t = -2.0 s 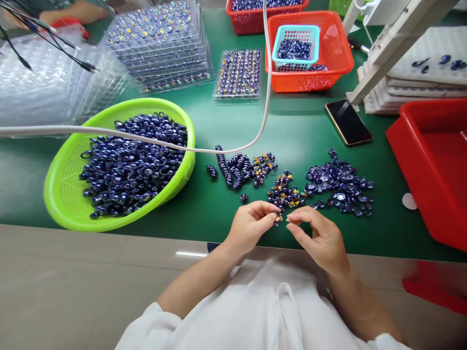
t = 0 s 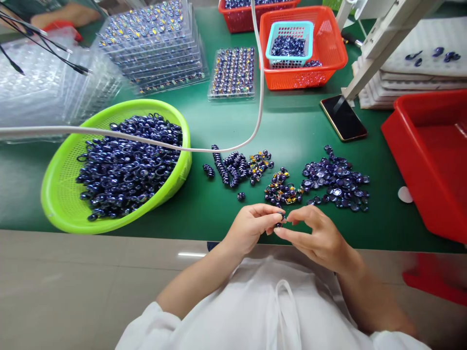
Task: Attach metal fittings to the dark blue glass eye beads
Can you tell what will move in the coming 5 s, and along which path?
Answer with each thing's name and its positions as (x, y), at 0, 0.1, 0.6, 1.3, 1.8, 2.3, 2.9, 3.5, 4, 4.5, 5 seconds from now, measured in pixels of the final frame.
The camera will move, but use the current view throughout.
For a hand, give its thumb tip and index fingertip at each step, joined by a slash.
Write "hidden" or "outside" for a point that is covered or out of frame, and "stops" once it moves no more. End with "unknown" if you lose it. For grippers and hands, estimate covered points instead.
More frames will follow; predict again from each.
dark blue eye bead with metal fitting: (281, 221) (282, 220) (281, 223) (284, 223) (285, 222) (284, 222) (274, 208) (273, 209) (277, 215) (281, 215) (282, 221)
small dark blue cap: hidden hidden hidden hidden hidden hidden (309, 205) (284, 209) (280, 210) (281, 209) (282, 216)
left hand: (285, 216)/(283, 213) (285, 216)/(284, 213) (286, 218)/(286, 213) (283, 221)/(287, 215) (283, 223)/(285, 216) (281, 223)/(283, 219) (277, 208)/(277, 203) (277, 208)/(275, 204) (278, 212)/(276, 206) (277, 216)/(281, 208) (278, 222)/(285, 213)
right hand: (293, 231)/(279, 234) (292, 231)/(280, 233) (292, 224)/(285, 219) (290, 221)/(285, 218) (290, 218)/(286, 219) (293, 216)/(288, 218) (309, 216)/(304, 212) (288, 217)/(284, 210) (284, 215)/(283, 211) (284, 213)/(283, 209) (284, 219)/(279, 213)

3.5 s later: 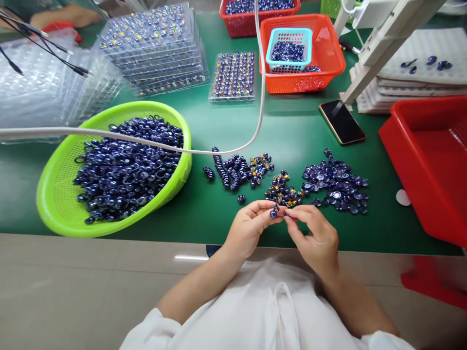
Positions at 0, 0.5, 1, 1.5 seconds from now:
dark blue eye bead with metal fitting: (274, 212) (278, 218) (282, 218) (283, 224)
left hand: (278, 211)/(276, 206) (279, 215)/(277, 208) (278, 219)/(282, 211) (279, 225)/(287, 216)

